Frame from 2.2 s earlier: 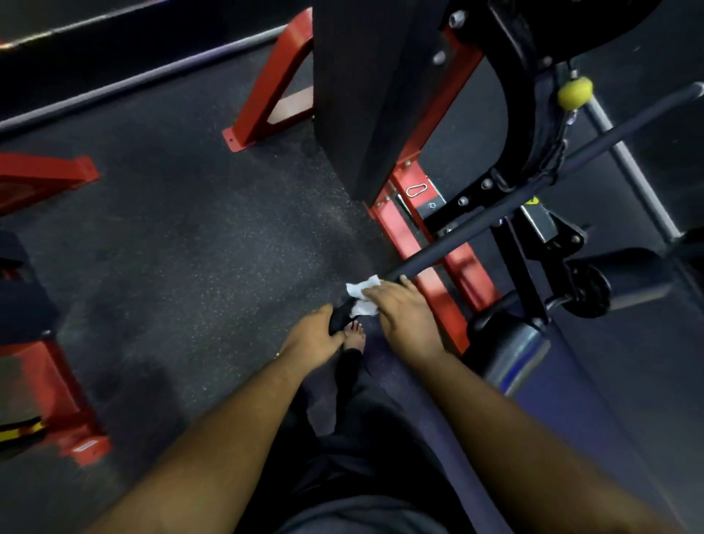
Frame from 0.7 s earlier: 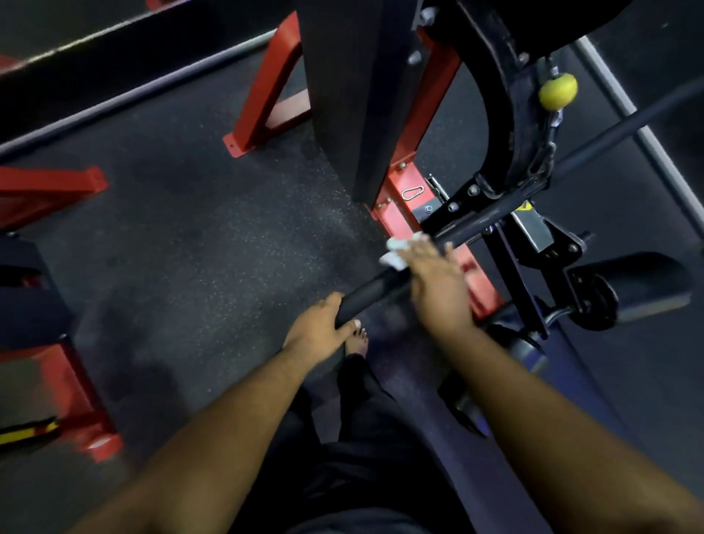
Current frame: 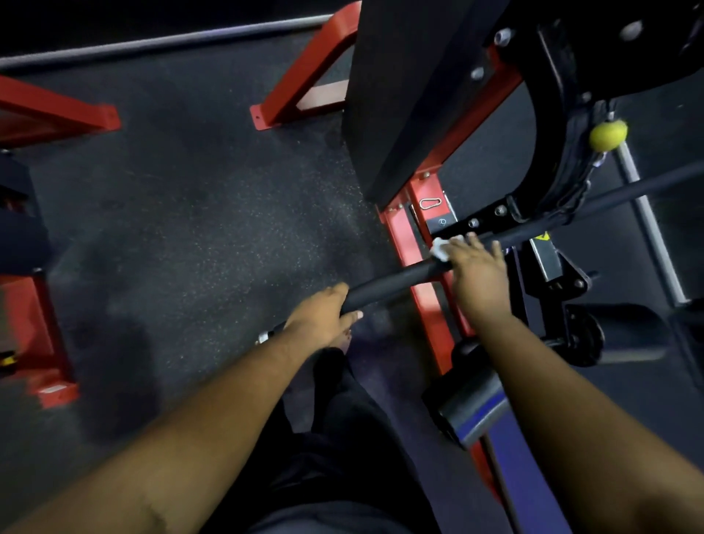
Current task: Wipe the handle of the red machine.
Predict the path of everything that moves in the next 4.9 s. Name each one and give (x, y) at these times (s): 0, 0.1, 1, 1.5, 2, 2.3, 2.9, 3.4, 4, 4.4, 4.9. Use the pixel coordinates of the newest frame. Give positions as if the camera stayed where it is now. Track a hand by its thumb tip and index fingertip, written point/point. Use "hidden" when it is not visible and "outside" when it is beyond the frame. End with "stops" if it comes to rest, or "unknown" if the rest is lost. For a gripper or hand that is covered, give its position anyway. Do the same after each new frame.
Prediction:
white cleaning wipe: (442, 249) (445, 250) (485, 235) (526, 224) (516, 236) (508, 237) (502, 245) (481, 230) (425, 251) (386, 265) (449, 260)
right hand: (461, 269)/(443, 247) (464, 268)/(448, 250) (484, 273)/(477, 240) (524, 252)/(525, 219) (499, 247)/(515, 239) (485, 251)/(506, 241) (467, 247)/(495, 251) (459, 236)/(479, 231) (450, 255)/(478, 257) (386, 308)/(391, 269) (411, 275)/(443, 267)

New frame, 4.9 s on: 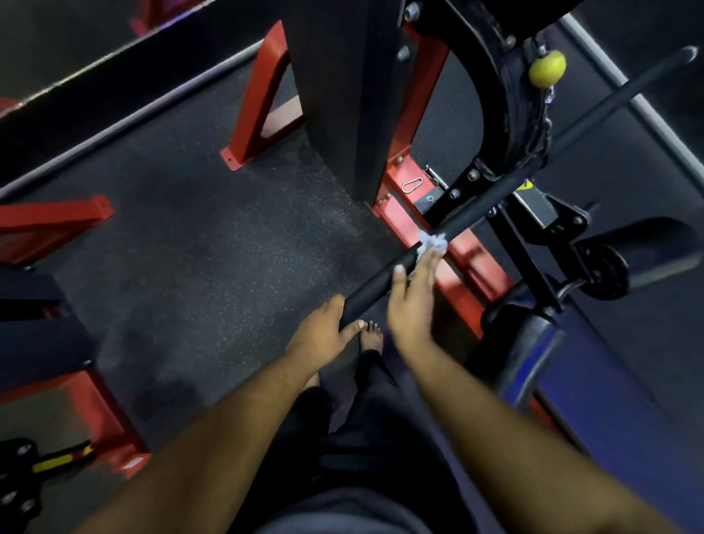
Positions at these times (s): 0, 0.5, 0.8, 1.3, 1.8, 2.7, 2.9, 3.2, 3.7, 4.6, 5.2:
white cleaning wipe: (432, 243) (446, 227) (407, 262) (358, 274) (357, 299) (394, 328) (362, 326) (306, 381) (334, 309) (293, 377) (307, 358)
left hand: (362, 321)/(347, 314) (361, 321)/(346, 313) (353, 330)/(339, 317) (333, 346)/(318, 344) (319, 369)/(298, 370) (302, 377)/(293, 356) (301, 382)/(292, 362) (295, 373)/(286, 353) (294, 374)/(287, 351) (286, 374)/(281, 351) (290, 373)/(286, 343)
right hand: (399, 270)/(430, 251) (422, 241)/(451, 232) (396, 289)/(416, 259) (351, 327)/(359, 279) (363, 314)/(360, 287) (406, 326)/(393, 325) (365, 310)/(351, 311) (307, 369)/(298, 388) (343, 345)/(332, 312) (312, 391)/(292, 374) (313, 342)/(297, 352)

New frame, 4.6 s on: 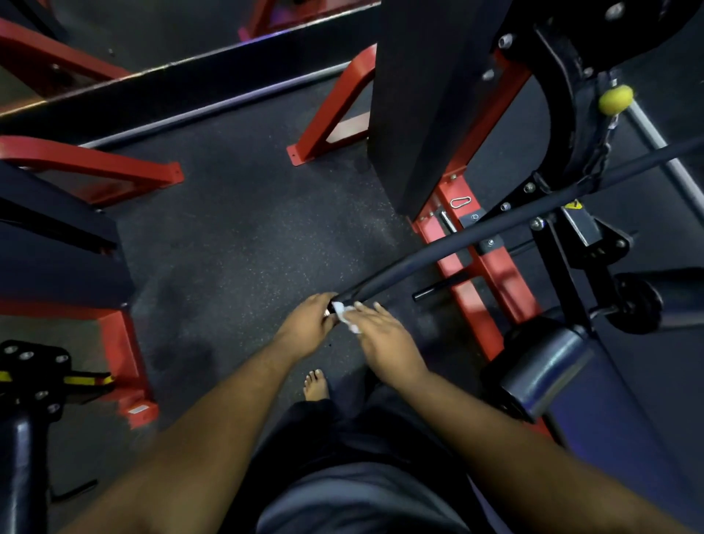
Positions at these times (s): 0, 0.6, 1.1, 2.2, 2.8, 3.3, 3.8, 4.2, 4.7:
white cleaning wipe: (345, 315) (359, 304) (325, 322) outside outside outside outside outside outside
left hand: (335, 317)/(333, 299) (340, 316)/(340, 292) (318, 320)/(331, 281) outside outside outside outside outside outside
right hand: (360, 331)/(345, 313) (368, 290)/(350, 299) (333, 304)/(317, 313) outside outside outside outside outside outside

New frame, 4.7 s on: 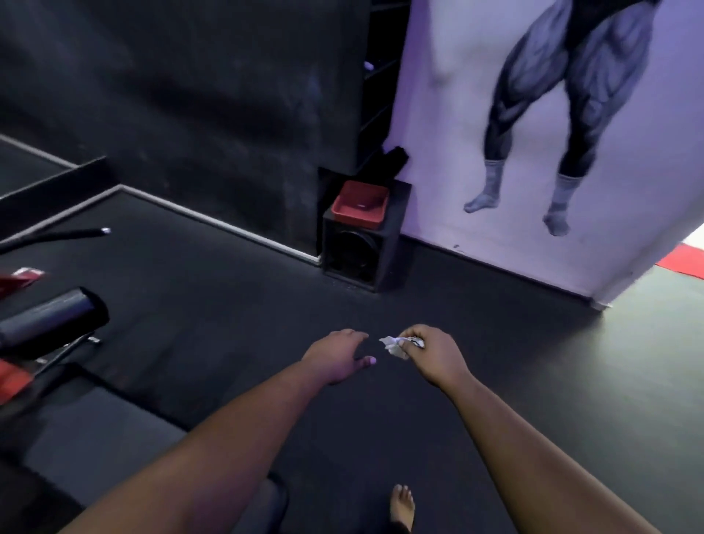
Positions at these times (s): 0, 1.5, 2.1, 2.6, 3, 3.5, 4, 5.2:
white cleaning wipe: (399, 346) (200, 209) (204, 173) (208, 160) (185, 164) (125, 161) (70, 179) (13, 146)
left hand: (374, 358)/(365, 332) (179, 196)/(186, 208) (175, 160)/(185, 176) (196, 148)/(216, 172) (158, 152)/(167, 166) (87, 161)/(111, 169) (49, 162)/(60, 174) outside
right hand: (402, 342)/(399, 345) (208, 202)/(208, 202) (212, 156)/(207, 157) (204, 156)/(205, 157) (184, 151)/(183, 152) (115, 147)/(110, 149) (86, 137)/(85, 138) (28, 134)/(15, 125)

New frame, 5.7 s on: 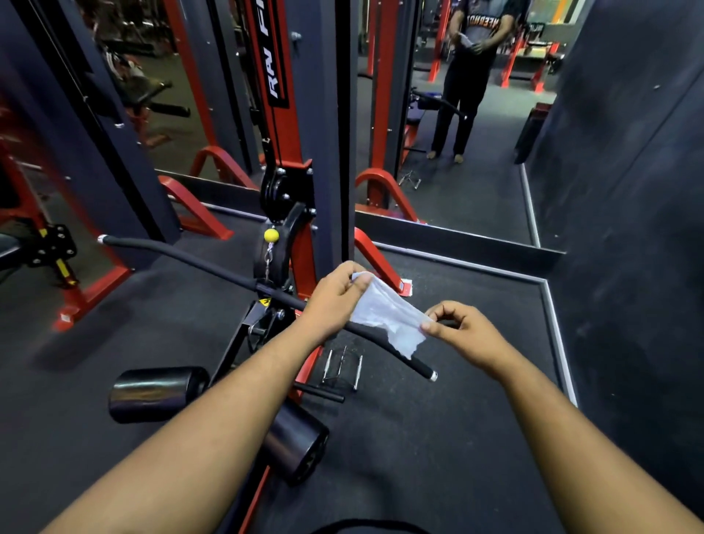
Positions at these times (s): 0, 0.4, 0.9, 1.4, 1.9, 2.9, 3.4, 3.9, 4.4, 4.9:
white cleaning wipe: (389, 315) (385, 315) (367, 310) (350, 320) (307, 317) (321, 312) (284, 291) (348, 315) (338, 317) (301, 297)
left hand: (366, 277)/(366, 285) (394, 272)/(383, 277) (387, 277)/(377, 277) (343, 322)/(347, 314) (293, 288)/(298, 300) (292, 303)/(290, 303) (275, 317)/(277, 297) (280, 316)/(278, 294) (285, 320)/(286, 294) (278, 319)/(280, 290)
right hand: (420, 328)/(427, 325) (376, 314)/(379, 303) (375, 313)/(370, 304) (358, 314)/(351, 307) (332, 309)/(315, 307) (323, 309)/(324, 307) (295, 306)/(281, 290) (363, 332)/(347, 315) (351, 332)/(338, 315) (291, 311)/(289, 294)

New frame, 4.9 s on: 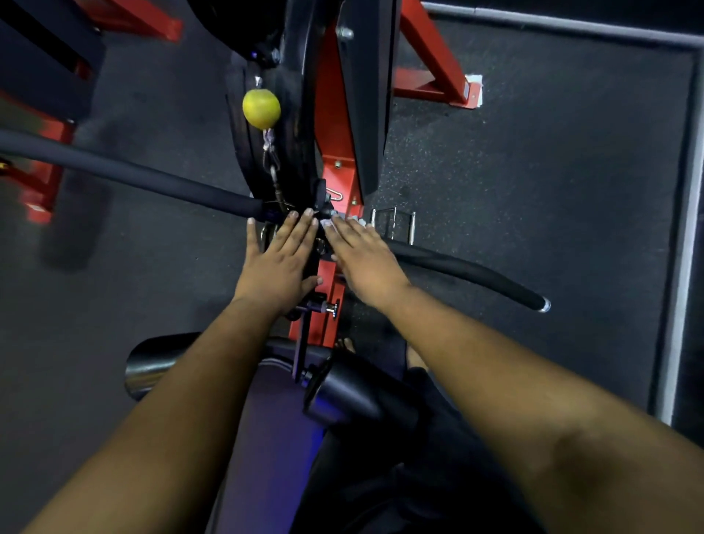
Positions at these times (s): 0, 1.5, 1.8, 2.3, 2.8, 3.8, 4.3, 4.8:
white cleaning wipe: (352, 222) (329, 220) (347, 229) (375, 241) (359, 230) hidden hidden hidden
left hand: (322, 273)/(311, 217) (322, 269)/(312, 219) (316, 267)/(310, 222) (313, 270)/(310, 222) (313, 270)/(309, 220) (313, 271)/(309, 220) (315, 269)/(311, 222) (357, 254)/(366, 229)
right hand: (341, 254)/(329, 220) (333, 252)/(333, 216) (351, 259)/(369, 247) (383, 273)/(383, 235) (362, 273)/(351, 224) (407, 273)/(398, 248) (367, 262)/(361, 221) (428, 288)/(423, 260)

